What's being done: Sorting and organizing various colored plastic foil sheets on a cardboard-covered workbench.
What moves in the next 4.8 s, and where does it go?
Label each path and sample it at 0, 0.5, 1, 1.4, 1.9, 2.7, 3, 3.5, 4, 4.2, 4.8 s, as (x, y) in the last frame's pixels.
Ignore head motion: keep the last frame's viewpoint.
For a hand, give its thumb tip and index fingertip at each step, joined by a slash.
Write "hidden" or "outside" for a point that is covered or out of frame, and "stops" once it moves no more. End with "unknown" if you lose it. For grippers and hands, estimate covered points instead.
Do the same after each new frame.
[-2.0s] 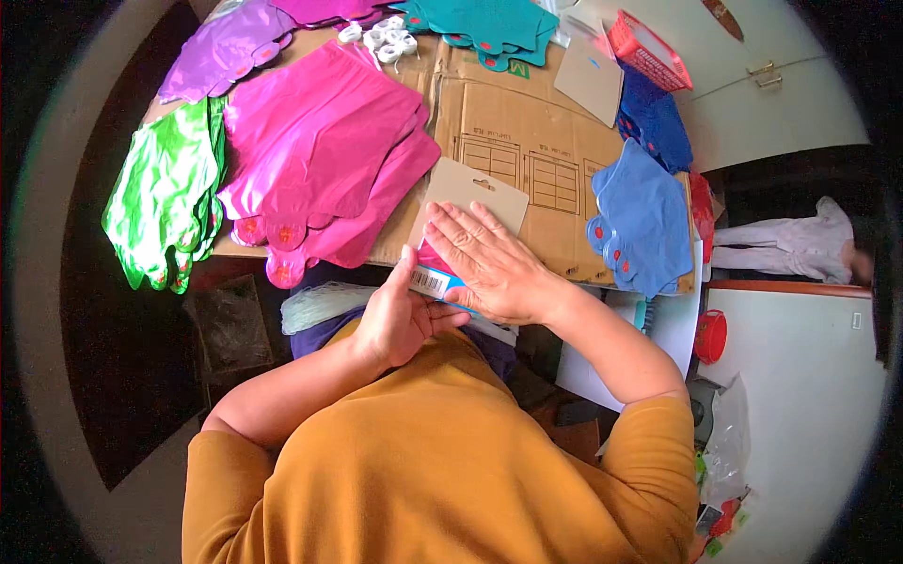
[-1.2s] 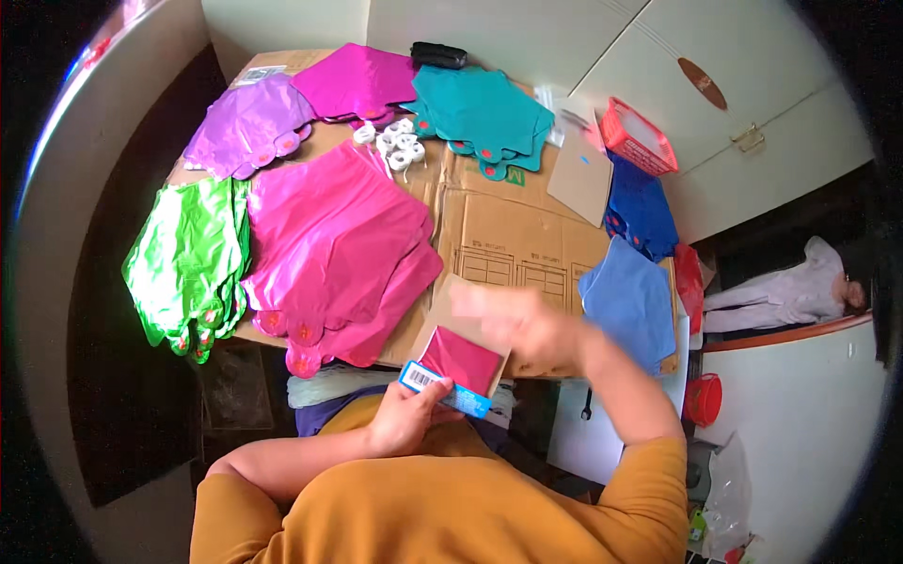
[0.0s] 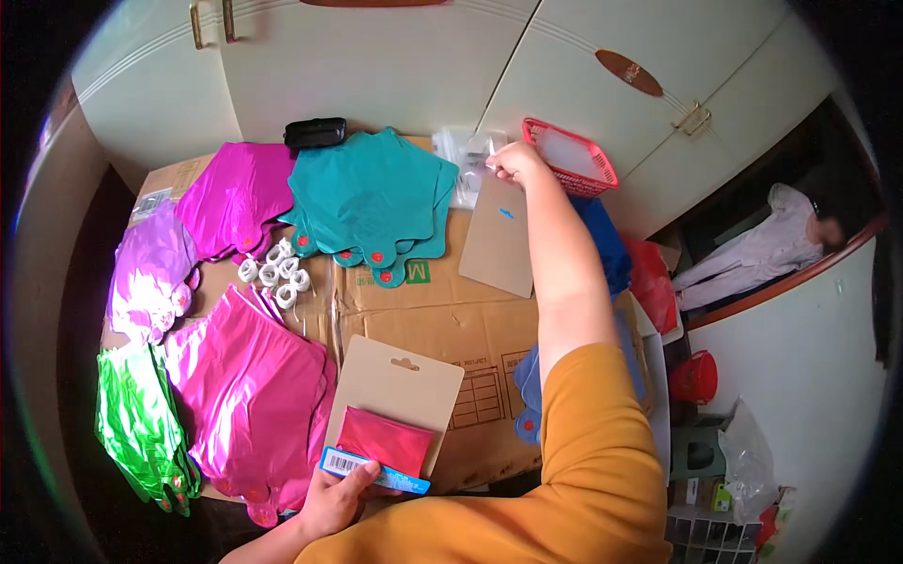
cardboard backing card with folded pink foil: (392, 415) (374, 428) (344, 469) (361, 480) (381, 484) (401, 469) (405, 470) (411, 472) (456, 501) (444, 484) (439, 486)
clear plastic bag: (477, 158) (492, 214) (425, 410) (411, 414) (411, 414) (411, 414) (411, 414) (411, 414) (427, 439) (413, 410) (417, 412)
left hand: (367, 462)/(383, 470) (359, 480)/(368, 479) (336, 509)/(345, 510) (353, 516)/(362, 518) (369, 518)/(379, 521) (395, 502)/(402, 505) (396, 506)/(400, 505) (394, 503)/(393, 502) (392, 437)/(398, 424) (399, 407)/(394, 396) (403, 412)/(404, 401)
right hand: (485, 161)/(487, 164) (535, 173)/(523, 170) (458, 370)/(452, 374) (492, 381)/(502, 366) (453, 406)/(451, 369) (421, 495)/(408, 487) (418, 497)/(410, 495) (430, 492)/(418, 491) (485, 510)/(474, 503) (477, 492)/(465, 486) (471, 494)/(460, 486)

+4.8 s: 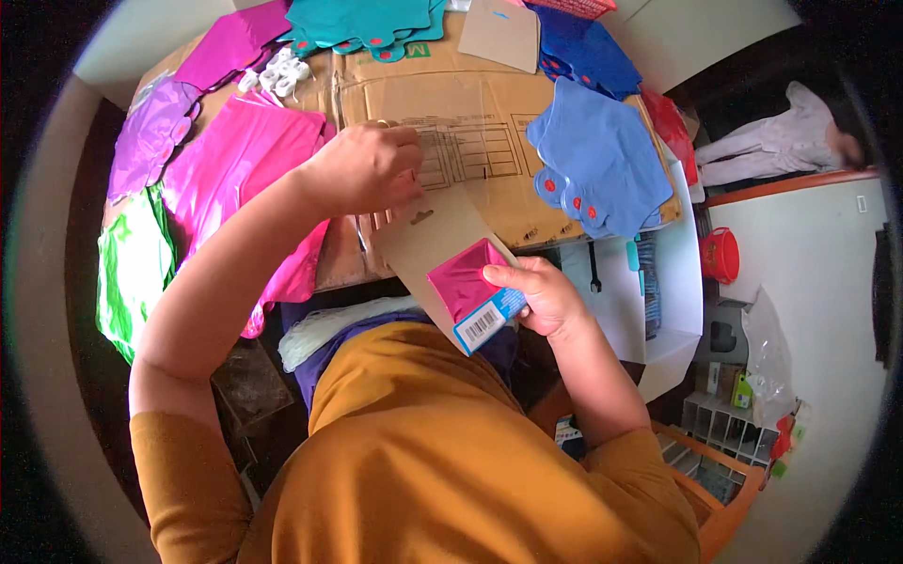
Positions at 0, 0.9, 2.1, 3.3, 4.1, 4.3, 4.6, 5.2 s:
cardboard backing card with folded pink foil: (451, 265) (438, 281) (455, 262) (432, 256) (428, 235) (421, 225) (414, 232) (409, 229)
clear plastic bag: (420, 176) (450, 176) (455, 226) (425, 247) (418, 226) (413, 218) (407, 224) (401, 222)
left hand: (405, 179)/(406, 166) (406, 182)/(407, 168) (427, 267)/(443, 245) (412, 291)/(423, 279) (392, 276)/(426, 267) (417, 279)/(436, 272) (411, 290)/(429, 286) (391, 292)/(406, 279)
right hand: (490, 269)/(477, 268) (480, 277)/(468, 280) (471, 271)/(468, 278) (458, 260)/(465, 273) (473, 286)/(462, 272) (462, 282)/(453, 262) (454, 292)/(445, 269) (449, 291)/(440, 270)

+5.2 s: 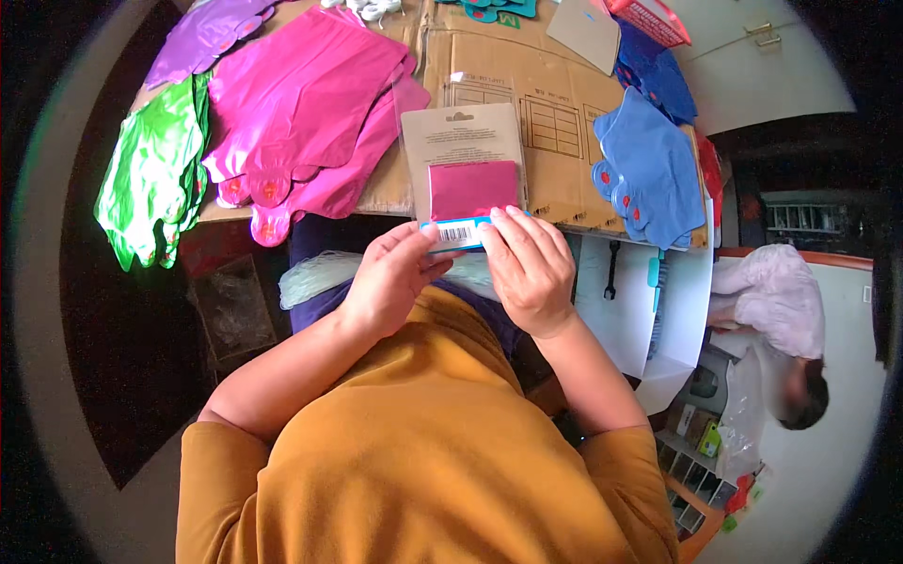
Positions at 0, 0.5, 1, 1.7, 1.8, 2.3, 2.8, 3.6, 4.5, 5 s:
cardboard backing card with folded pink foil: (467, 175) (476, 191) (470, 176) (464, 174) (466, 176) (468, 170) (468, 172) (479, 171) (481, 159) (486, 159)
clear plastic bag: (463, 165) (474, 181) (470, 173) (463, 171) (465, 173) (468, 166) (467, 167) (479, 171) (481, 159) (486, 159)
left hand: (430, 234)/(449, 225) (436, 234)/(450, 237) (427, 221)/(437, 233) (438, 236)/(439, 249) (429, 253)/(409, 256) (476, 224)/(489, 197) (482, 217)/(482, 203) (434, 241)/(461, 199) (452, 232)/(482, 180) (456, 225)/(473, 189)
right hand: (492, 247)/(490, 223) (506, 244)/(499, 245) (504, 224)/(492, 247) (500, 225)/(488, 228) (505, 225)/(493, 228) (497, 229)/(488, 228) (491, 233)/(484, 229) (513, 226)/(498, 232) (509, 228)/(501, 221) (508, 229)/(501, 234)

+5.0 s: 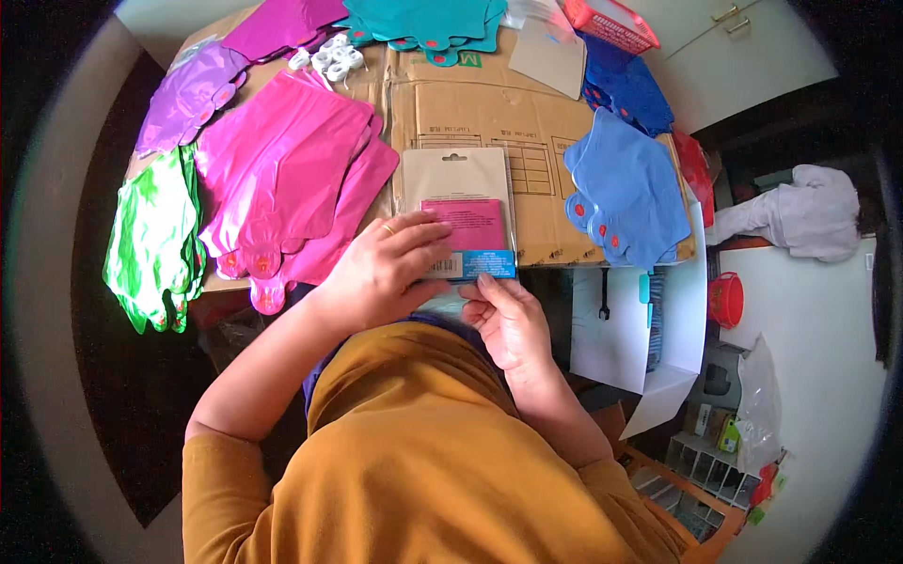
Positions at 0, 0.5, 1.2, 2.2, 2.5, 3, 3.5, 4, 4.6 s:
left hand: (437, 280)/(448, 245) (446, 148)/(433, 154) (466, 143)/(449, 152) (457, 144)/(448, 153) (459, 147)/(447, 161) (456, 145)/(459, 130) (452, 140)/(450, 114) (489, 237)/(491, 191) (474, 272)/(490, 241)

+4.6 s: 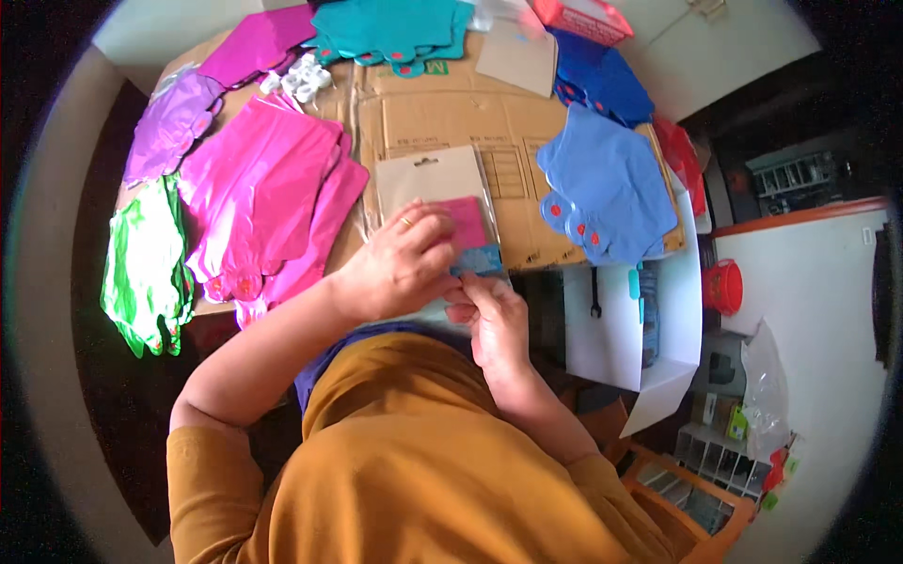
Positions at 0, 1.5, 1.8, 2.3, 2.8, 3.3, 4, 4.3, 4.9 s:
thin translucent straw: hidden hidden hidden hidden hidden (509, 282) (479, 198) stops
left hand: (448, 281)/(460, 249) (422, 286)/(434, 266) (417, 289)/(434, 270) (436, 277)/(441, 251) (438, 252)/(440, 239) (445, 250)/(444, 239) (444, 254)/(445, 240) (442, 261)/(452, 242) (424, 270)/(467, 251)
right hand: (471, 270)/(462, 281) (596, 15)/(593, 12) (584, 16)/(583, 14) outside (601, 280)/(601, 268) (526, 299)/(533, 297) (498, 231)/(508, 217) (526, 256)/(524, 241) (521, 269)/(529, 253)

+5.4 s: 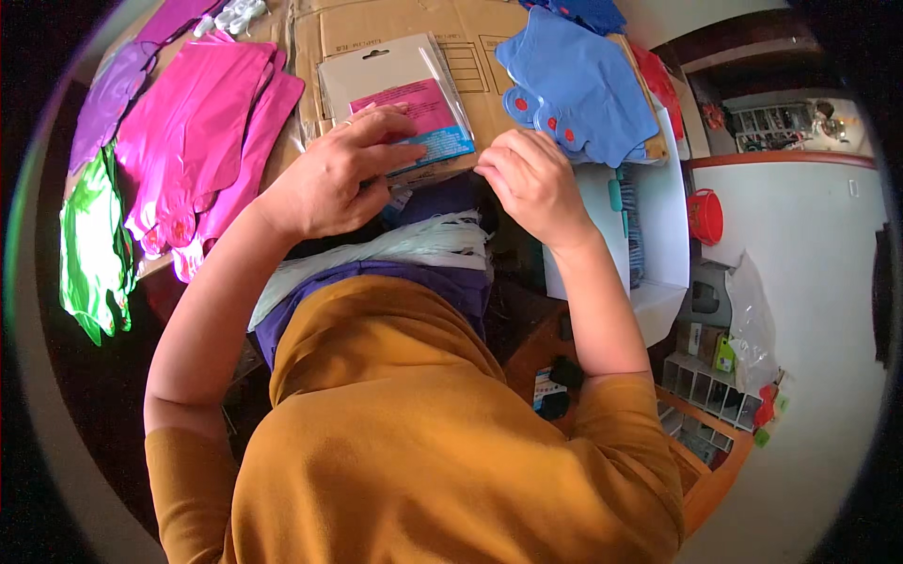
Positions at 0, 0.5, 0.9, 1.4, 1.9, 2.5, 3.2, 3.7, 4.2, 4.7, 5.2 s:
thin adhesive backing strip: hidden hidden hidden hidden (451, 173) (501, 235) (450, 195) (526, 152) hidden hidden hidden
left hand: (375, 176)/(421, 149) (370, 179)/(422, 148) (371, 182)/(421, 149) (368, 179)/(419, 150) (371, 170)/(415, 141) (369, 175)/(412, 141) (373, 191)/(368, 170) (345, 163)/(362, 121) (423, 282)/(473, 248) (215, 299)/(212, 269) (296, 269)/(281, 262)
right hand: (483, 168)/(491, 163) (491, 172)/(497, 160) (486, 172)/(490, 167) (490, 187)/(504, 172) (477, 171)/(486, 162) (519, 232)/(532, 236) (447, 177)/(444, 149) (451, 152)/(502, 152) (439, 248)/(444, 244) (468, 202)/(471, 182) (411, 216)/(386, 143)

